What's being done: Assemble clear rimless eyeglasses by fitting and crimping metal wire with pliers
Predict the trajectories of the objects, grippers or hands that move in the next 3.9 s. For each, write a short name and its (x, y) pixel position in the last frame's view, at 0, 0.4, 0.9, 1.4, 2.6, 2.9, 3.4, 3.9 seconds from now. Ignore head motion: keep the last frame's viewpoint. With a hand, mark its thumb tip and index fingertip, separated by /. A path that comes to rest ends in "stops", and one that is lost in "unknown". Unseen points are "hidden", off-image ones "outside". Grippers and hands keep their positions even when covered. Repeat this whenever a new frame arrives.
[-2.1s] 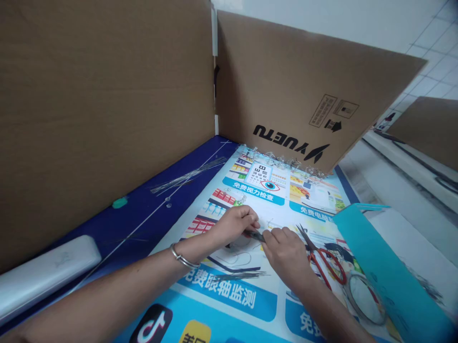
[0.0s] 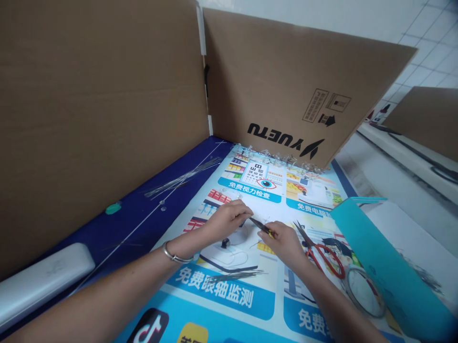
wire piece with clear beads: (236, 230) (224, 233) (224, 229) (223, 234) (233, 229) stops
left hand: (250, 215)/(254, 217) (240, 206)/(240, 211) (236, 212)/(235, 209) (241, 216)/(239, 219) (243, 211)/(239, 215) stops
right hand: (262, 232)/(263, 232) (263, 230)/(264, 229) (263, 229)/(264, 227) (264, 230)/(265, 227) (265, 230)/(266, 225) stops

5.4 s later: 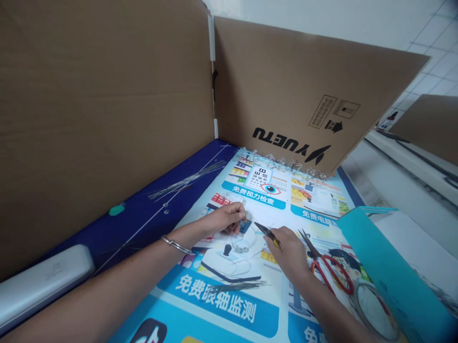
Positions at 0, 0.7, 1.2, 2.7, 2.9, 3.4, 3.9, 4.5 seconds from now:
wire piece with clear beads: (239, 236) (240, 241) (240, 243) (237, 248) stops
left hand: (246, 214)/(245, 220) (248, 223)/(248, 222) stops

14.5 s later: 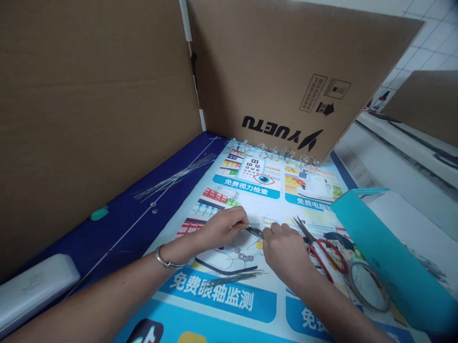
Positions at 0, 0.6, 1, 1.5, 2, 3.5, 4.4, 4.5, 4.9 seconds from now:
yellow-handled needle-nose pliers: (263, 234) (264, 228) (269, 224) (267, 225) (267, 228) (273, 221) (268, 230) stops
wire piece with clear beads: (240, 247) (239, 239) (241, 237) (242, 236) (238, 230) (241, 233) (238, 238) stops
left hand: (240, 223)/(245, 227) (242, 217)/(243, 220) (243, 217)/(242, 217) (243, 220)/(240, 219) (236, 201)/(234, 203) (243, 210)/(237, 212) (244, 215)/(241, 216) stops
right hand: (270, 237)/(268, 240) (269, 231)/(267, 228) (271, 227)/(268, 223) (268, 229)/(265, 224) (256, 237)/(263, 226) (263, 225)/(270, 223) (264, 234)/(270, 236) (265, 234)/(270, 236) (265, 234)/(272, 240)

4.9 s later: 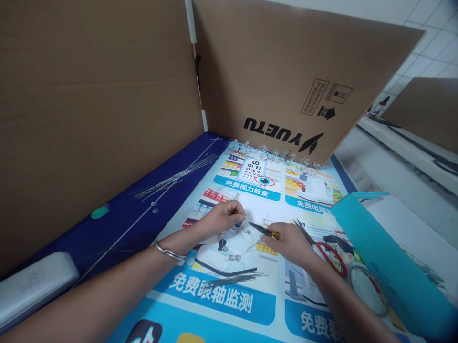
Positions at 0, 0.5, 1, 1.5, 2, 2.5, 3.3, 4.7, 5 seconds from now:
right hand: (265, 236)/(272, 241) (264, 238)/(269, 240) (262, 238)/(271, 245) (261, 238)/(269, 244) (262, 238)/(271, 245) (262, 236)/(269, 241) (260, 235)/(262, 236) (261, 238)/(263, 240) (262, 238)/(264, 241)

